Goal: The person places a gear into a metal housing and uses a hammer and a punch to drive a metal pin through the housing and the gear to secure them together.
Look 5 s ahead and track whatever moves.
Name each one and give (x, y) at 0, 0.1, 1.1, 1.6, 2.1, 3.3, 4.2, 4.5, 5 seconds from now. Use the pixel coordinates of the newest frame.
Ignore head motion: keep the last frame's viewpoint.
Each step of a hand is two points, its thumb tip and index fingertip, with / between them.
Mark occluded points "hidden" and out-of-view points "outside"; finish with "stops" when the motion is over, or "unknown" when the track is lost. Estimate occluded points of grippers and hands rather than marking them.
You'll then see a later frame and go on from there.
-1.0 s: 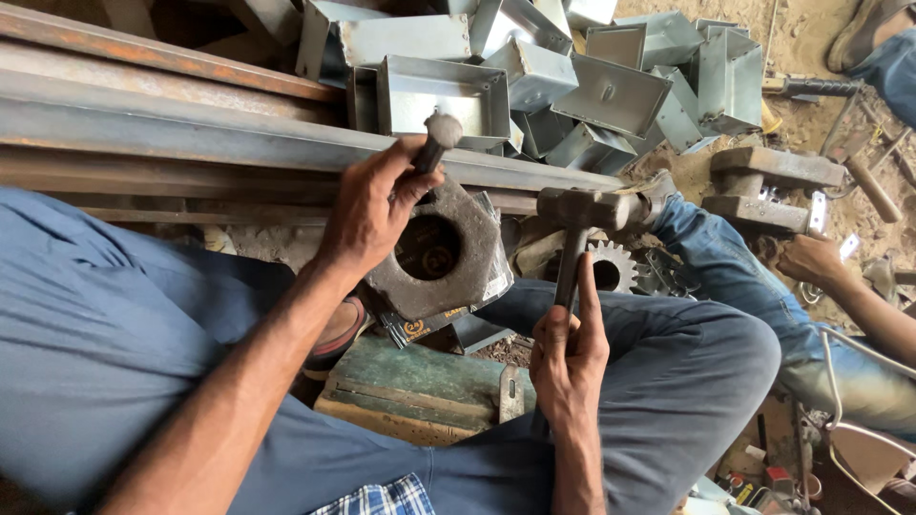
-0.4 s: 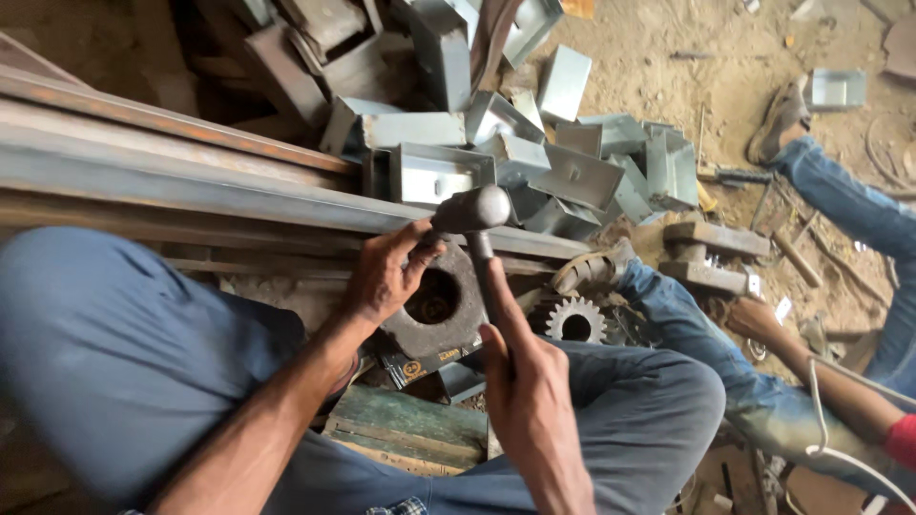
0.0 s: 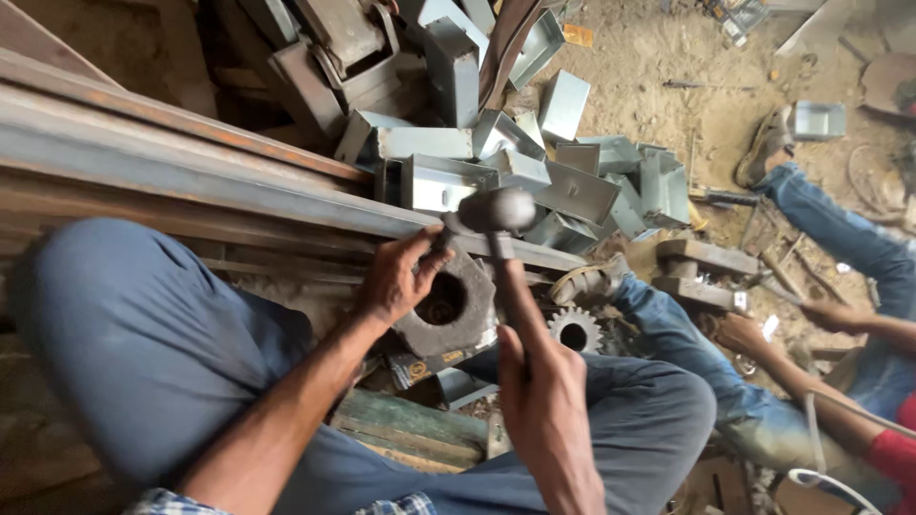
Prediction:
steel hammer with metal handle: (504, 265) (548, 261) (532, 277) (555, 296) (548, 329) (544, 327) (522, 283) (526, 288) (562, 337)
dark steel punch: (441, 240) (442, 234) (445, 249) (438, 244) (421, 217) (448, 235) (451, 250) (444, 238) (390, 211)
left hand: (451, 248)/(447, 227) (451, 249)/(445, 228) (454, 259)/(452, 236) (444, 249)/(443, 232) (434, 234)/(424, 220) (458, 245)/(457, 223) (458, 255)/(455, 230) (452, 255)/(454, 232) (409, 220)/(396, 215)
right hand: (502, 330)/(520, 263) (525, 335)/(558, 270) (527, 343)/(551, 274) (538, 369)/(571, 305) (534, 373)/(564, 329) (531, 368)/(557, 322) (521, 342)/(543, 278) (517, 328)/(544, 278) (556, 356)/(552, 342)

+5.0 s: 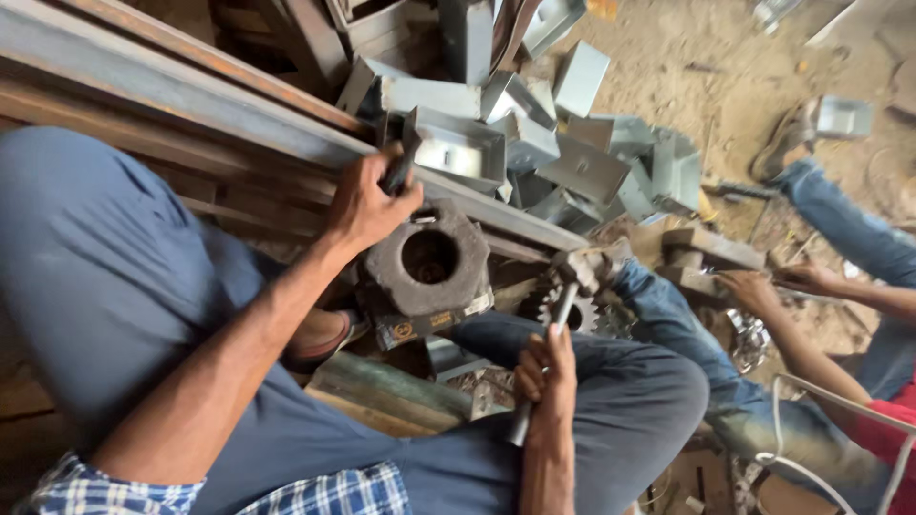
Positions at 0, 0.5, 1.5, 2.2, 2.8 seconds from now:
steel hammer with metal handle: (563, 315) (553, 304) (541, 306) (545, 292) (461, 304)
dark steel punch: (399, 169) (422, 224) (428, 196) (399, 157) (436, 181)
left hand: (419, 180)/(404, 174) (429, 233)/(422, 212) (430, 203)/(424, 184) (419, 167)/(401, 170) (444, 192)/(429, 183)
right hand: (555, 333)/(552, 319) (537, 314)/(537, 305) (519, 317)/(536, 298) (524, 311)/(541, 291) (451, 344)/(490, 289)

